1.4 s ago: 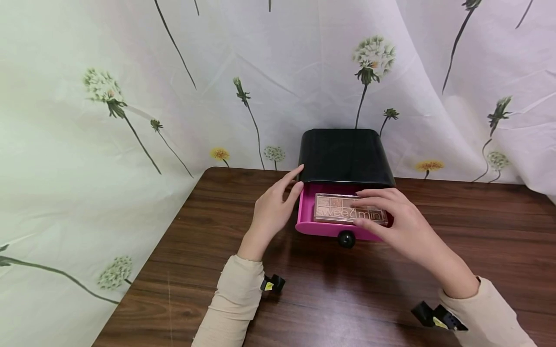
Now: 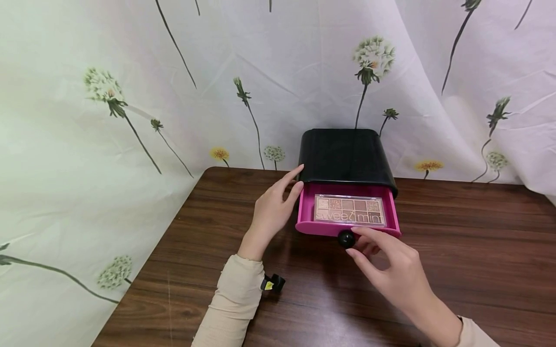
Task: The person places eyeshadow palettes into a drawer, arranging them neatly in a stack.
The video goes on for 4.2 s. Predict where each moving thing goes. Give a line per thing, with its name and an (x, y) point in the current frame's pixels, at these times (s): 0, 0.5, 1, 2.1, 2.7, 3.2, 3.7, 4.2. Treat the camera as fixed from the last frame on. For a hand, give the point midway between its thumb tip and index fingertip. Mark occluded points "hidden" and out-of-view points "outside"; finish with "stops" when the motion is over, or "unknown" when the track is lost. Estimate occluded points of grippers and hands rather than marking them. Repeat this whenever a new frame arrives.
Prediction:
clear eyeshadow palette: (349, 210) (349, 210) (349, 210) (349, 198) (349, 192) (348, 188) hidden hidden
pink drawer with black knob: (347, 229) (347, 229) (348, 229) (348, 217) (347, 208) (346, 201) (346, 196) (346, 194)
right hand: (341, 241) (335, 243) (332, 241) (333, 227) (334, 217) (333, 210) (333, 204) (332, 202)

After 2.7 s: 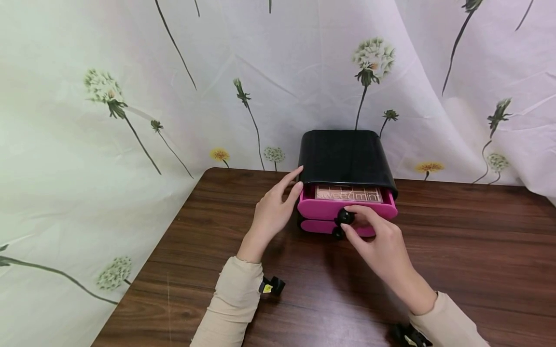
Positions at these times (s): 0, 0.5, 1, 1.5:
pink drawer with black knob: (347, 209) (346, 202) (346, 197) (346, 196)
right hand: (334, 219) (332, 212) (332, 205) (332, 204)

